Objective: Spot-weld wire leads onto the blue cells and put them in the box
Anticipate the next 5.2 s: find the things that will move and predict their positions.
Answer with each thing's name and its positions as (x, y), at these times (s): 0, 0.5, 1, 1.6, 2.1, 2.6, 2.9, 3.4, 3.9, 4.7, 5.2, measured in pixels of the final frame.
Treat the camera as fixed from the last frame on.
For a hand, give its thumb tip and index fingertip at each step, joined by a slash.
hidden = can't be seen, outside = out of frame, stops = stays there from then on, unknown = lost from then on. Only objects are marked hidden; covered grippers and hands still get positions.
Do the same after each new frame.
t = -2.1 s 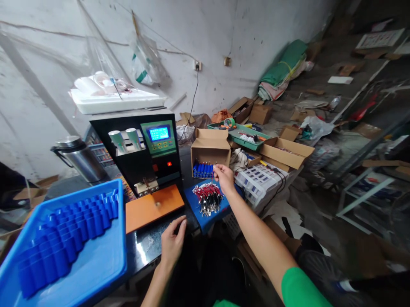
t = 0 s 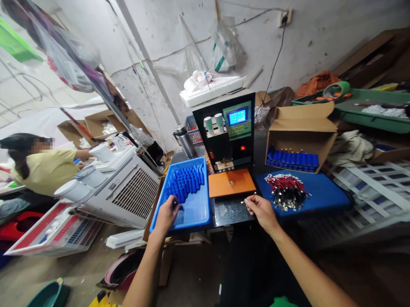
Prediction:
blue cylindrical battery cell: (175, 203) (222, 174) (227, 172) (225, 173) (225, 174) (225, 174) (225, 174) (228, 173) (228, 173) (230, 178) (227, 175)
black wire lead: (245, 203) (249, 197) (242, 176) (228, 169) (228, 169) (228, 169) hidden hidden hidden hidden hidden
red wire lead: hidden hidden hidden hidden hidden hidden hidden hidden (228, 183) (238, 172) (238, 170)
left hand: (180, 204)/(178, 202) (225, 176)/(222, 172) (232, 174)/(230, 173) (230, 174)/(229, 171) (230, 175)/(228, 170) (230, 175)/(229, 170) (230, 174)/(229, 172) (234, 190)/(232, 188) (229, 183)/(230, 186) (234, 185)/(232, 172) (228, 175)/(227, 171)
right hand: (244, 199)/(245, 203) (249, 193)/(251, 198) (244, 173)/(245, 178) (228, 166)/(228, 169) (228, 167)/(228, 170) (229, 168)/(229, 171) (230, 171)/(233, 176) (232, 168)/(236, 175) (229, 181)/(230, 182) (238, 168)/(240, 173) (237, 166)/(240, 172)

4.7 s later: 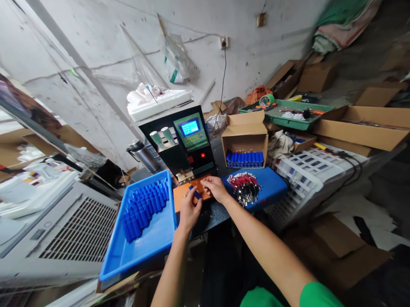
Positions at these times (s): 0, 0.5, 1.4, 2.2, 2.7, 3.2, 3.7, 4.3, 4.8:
blue cylindrical battery cell: (195, 192) (192, 190) (191, 187) (191, 188) (190, 188) (191, 188) (190, 188) (190, 187) (216, 167)
red wire lead: (202, 184) (201, 183) (202, 183) (196, 183) (193, 183) (192, 182) (193, 182) (196, 180) (225, 163)
left hand: (200, 198)/(197, 186) (193, 189)/(193, 185) (195, 188)/(195, 190) (194, 189)/(195, 186) (194, 189)/(194, 185) (194, 189)/(193, 184) (194, 189)/(193, 185) (195, 186)/(194, 184) (216, 170)/(213, 164)

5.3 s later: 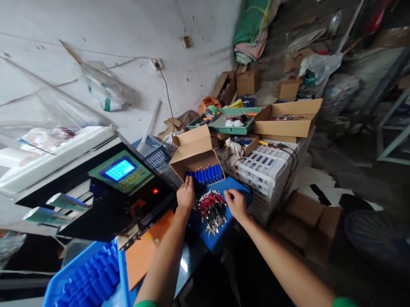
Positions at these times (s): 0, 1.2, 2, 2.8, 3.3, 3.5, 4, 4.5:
blue cylindrical battery cell: hidden hidden hidden hidden hidden hidden outside (138, 266)
black wire lead: hidden (206, 196) (205, 188) (169, 260) (169, 293) (182, 284) (183, 287) (181, 274)
red wire lead: hidden (206, 196) (205, 188) (171, 266) hidden hidden hidden hidden
left hand: (191, 186)/(193, 175) (190, 253)/(192, 247) (188, 254)/(191, 248) (170, 273)/(177, 264) outside outside outside (143, 266)/(139, 257)
right hand: (225, 191)/(226, 197) (208, 195)/(209, 196) (201, 183)/(203, 184) (164, 256)/(168, 254) (166, 294)/(172, 293) (178, 284)/(183, 283) (178, 288)/(185, 285) (179, 273)/(184, 275)

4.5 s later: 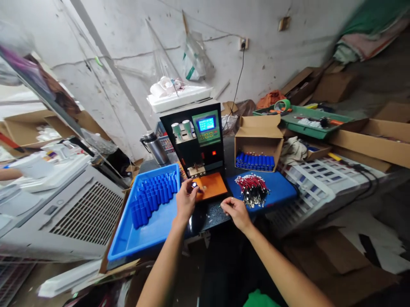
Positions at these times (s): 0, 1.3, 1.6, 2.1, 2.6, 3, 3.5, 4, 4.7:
blue cylindrical battery cell: (193, 185) (199, 182) (199, 181) (199, 182) (200, 183) (200, 181) stops
black wire lead: (222, 205) (202, 177) (202, 177) (202, 177) (201, 177) (205, 182) hidden hidden hidden
red wire lead: hidden hidden hidden hidden hidden hidden hidden (203, 190) (211, 182)
left hand: (197, 186)/(194, 181) (203, 183)/(203, 180) (203, 183)/(203, 181) (203, 184)/(204, 182) (204, 184)/(204, 182) (204, 183)/(204, 183) (200, 185)/(200, 182) (204, 192)/(205, 192) (208, 191)/(208, 181)
right hand: (222, 203)/(223, 207) (202, 175)/(202, 178) (201, 176)/(201, 178) (202, 177)/(202, 180) (202, 177)/(202, 179) (205, 181)/(208, 187) (207, 179)/(211, 185) (206, 184)/(208, 186) (211, 178)/(212, 182)

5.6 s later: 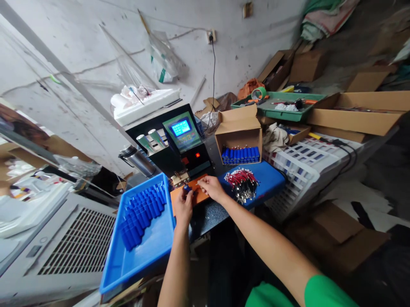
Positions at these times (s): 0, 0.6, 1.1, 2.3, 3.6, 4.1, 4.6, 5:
blue cylindrical battery cell: (187, 189) (188, 190) (187, 191) (187, 189) (226, 148) hidden hidden hidden
red wire lead: (198, 183) (193, 184) (189, 185) (190, 184) hidden hidden hidden hidden
left hand: (192, 189)/(193, 188) (192, 190)/(192, 186) (192, 190)/(192, 186) (192, 189)/(192, 185) (230, 156)/(231, 146) (227, 172)/(230, 161) unknown

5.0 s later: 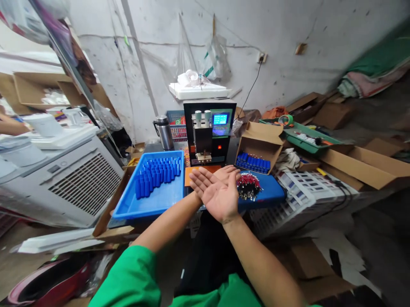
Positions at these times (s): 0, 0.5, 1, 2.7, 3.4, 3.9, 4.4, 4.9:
off-white cloth rag: (289, 159) (289, 159) (289, 159) (289, 159) (293, 146) (202, 232) (154, 275) (169, 268)
left hand: (229, 179)/(208, 168) (201, 193)/(201, 190) (223, 219)/(230, 207) unknown
right hand: (235, 169)/(201, 169) (254, 178)/(220, 171) (250, 192)/(215, 181) (286, 168)/(284, 167) (303, 150)/(305, 149) (207, 226)/(202, 221) (158, 237)/(141, 246) (169, 243)/(149, 255)

